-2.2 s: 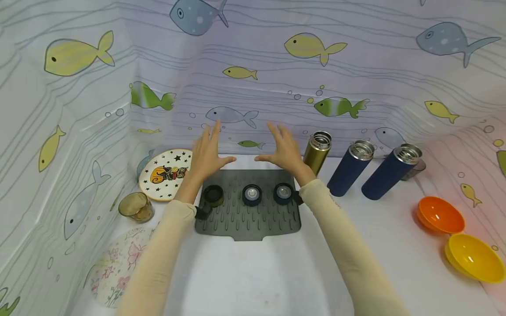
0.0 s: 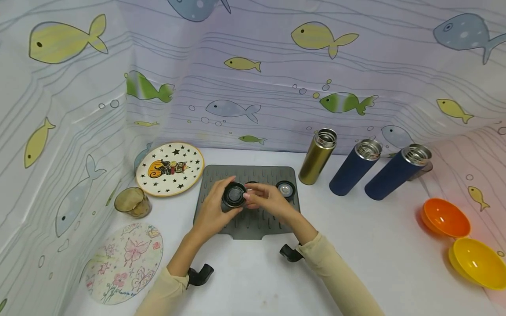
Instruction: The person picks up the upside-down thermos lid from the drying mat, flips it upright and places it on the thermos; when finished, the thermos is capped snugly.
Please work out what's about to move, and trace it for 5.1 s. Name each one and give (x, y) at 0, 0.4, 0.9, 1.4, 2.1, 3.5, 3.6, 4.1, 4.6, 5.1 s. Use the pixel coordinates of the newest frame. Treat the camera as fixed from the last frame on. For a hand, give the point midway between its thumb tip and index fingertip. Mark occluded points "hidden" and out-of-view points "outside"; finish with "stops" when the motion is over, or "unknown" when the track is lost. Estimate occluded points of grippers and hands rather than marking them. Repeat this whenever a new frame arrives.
gold thermos lid: (234, 195) (239, 198) (244, 194) (249, 201) (254, 208) (305, 154) (307, 154) (322, 157) (336, 156) (336, 160)
gold thermos bottle: (316, 158) (316, 158) (316, 158) (316, 158) (316, 158) (322, 160) (323, 164) (325, 185) stops
left hand: (233, 194) (238, 196) (236, 194) (242, 202) (256, 210) (307, 155) (308, 155) (323, 158) (336, 155) (336, 159)
right hand: (240, 191) (241, 198) (247, 199) (252, 207) (259, 215) (318, 149) (320, 154) (322, 170) stops

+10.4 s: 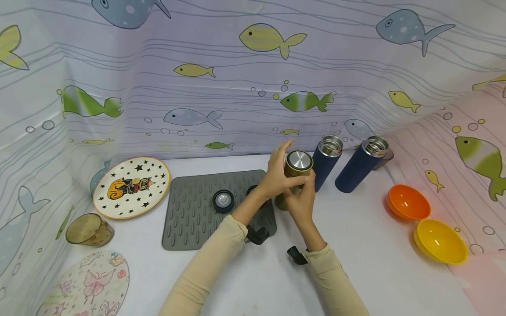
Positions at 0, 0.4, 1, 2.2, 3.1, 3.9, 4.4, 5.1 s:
gold thermos lid: (298, 163) (298, 163) (298, 163) (288, 132) stops
navy thermos lid with dark top: (223, 201) (223, 201) (223, 201) (223, 201) (222, 210) (227, 226) (238, 218) (237, 231)
gold thermos bottle: (289, 189) (289, 189) (289, 189) (279, 156) stops
left hand: (297, 159) (297, 158) (298, 161) (210, 198) (222, 211) (225, 227) (217, 222) (233, 234)
right hand: (290, 175) (289, 174) (289, 173) (279, 141) (249, 193) (230, 225) (239, 223) (242, 238)

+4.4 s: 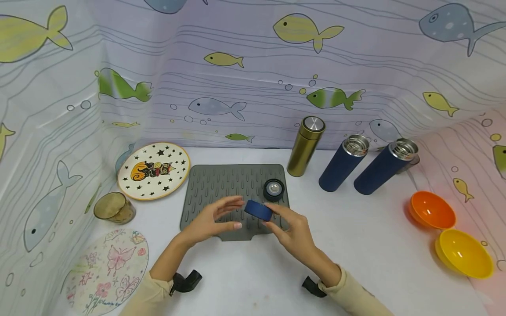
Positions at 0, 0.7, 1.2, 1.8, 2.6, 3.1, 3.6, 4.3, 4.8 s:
navy thermos lid with dark top: (259, 210) (259, 223) (268, 212) (296, 164) (312, 158) (325, 162) (332, 164) stops
navy thermos bottle: (342, 164) (342, 164) (342, 164) (342, 164) (331, 176) (316, 190) stops
left hand: (236, 212) (253, 225) (268, 215) (297, 166) (313, 159) (325, 162) (332, 165) stops
right hand: (259, 216) (263, 230) (275, 216) (353, 150) (331, 161) (320, 173) stops

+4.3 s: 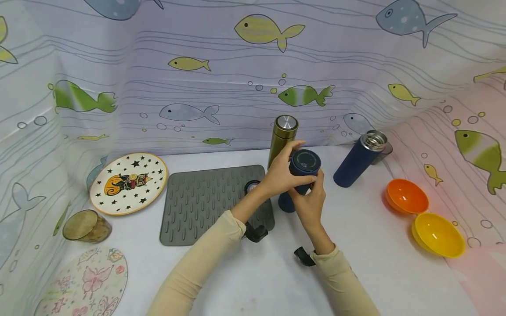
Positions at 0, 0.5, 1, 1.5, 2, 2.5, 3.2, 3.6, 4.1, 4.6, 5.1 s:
left hand: (305, 159) (306, 161) (304, 160) (305, 159) (306, 161) (304, 159) (303, 163) (303, 164) (301, 165) (302, 166) (302, 172)

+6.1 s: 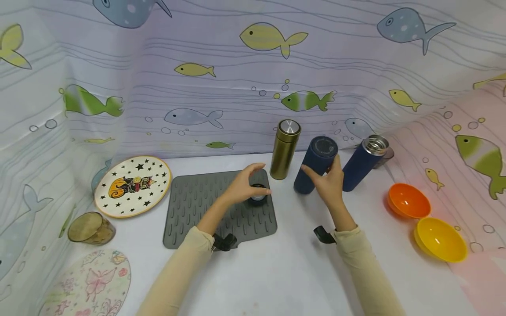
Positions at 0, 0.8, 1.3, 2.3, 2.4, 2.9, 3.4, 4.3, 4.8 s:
navy thermos lid with dark top: (323, 147) (328, 134) stops
navy thermos lid with silver top: (258, 195) (256, 190) (248, 201) (247, 208) (245, 207) (245, 214) (260, 203) (297, 155) (310, 151)
navy thermos bottle: (312, 170) (317, 158) stops
navy thermos bottle: (362, 163) (362, 163) (362, 163) (362, 163) (362, 163) (362, 163) (362, 163) (360, 163) (331, 185)
left hand: (264, 177) (257, 193) (252, 207) (247, 213) (247, 215) (256, 220) (271, 210) (290, 160) (294, 161)
right hand: (308, 158) (323, 152) (269, 199) (261, 214) (262, 213) (261, 223) (274, 211) (364, 146) (329, 172)

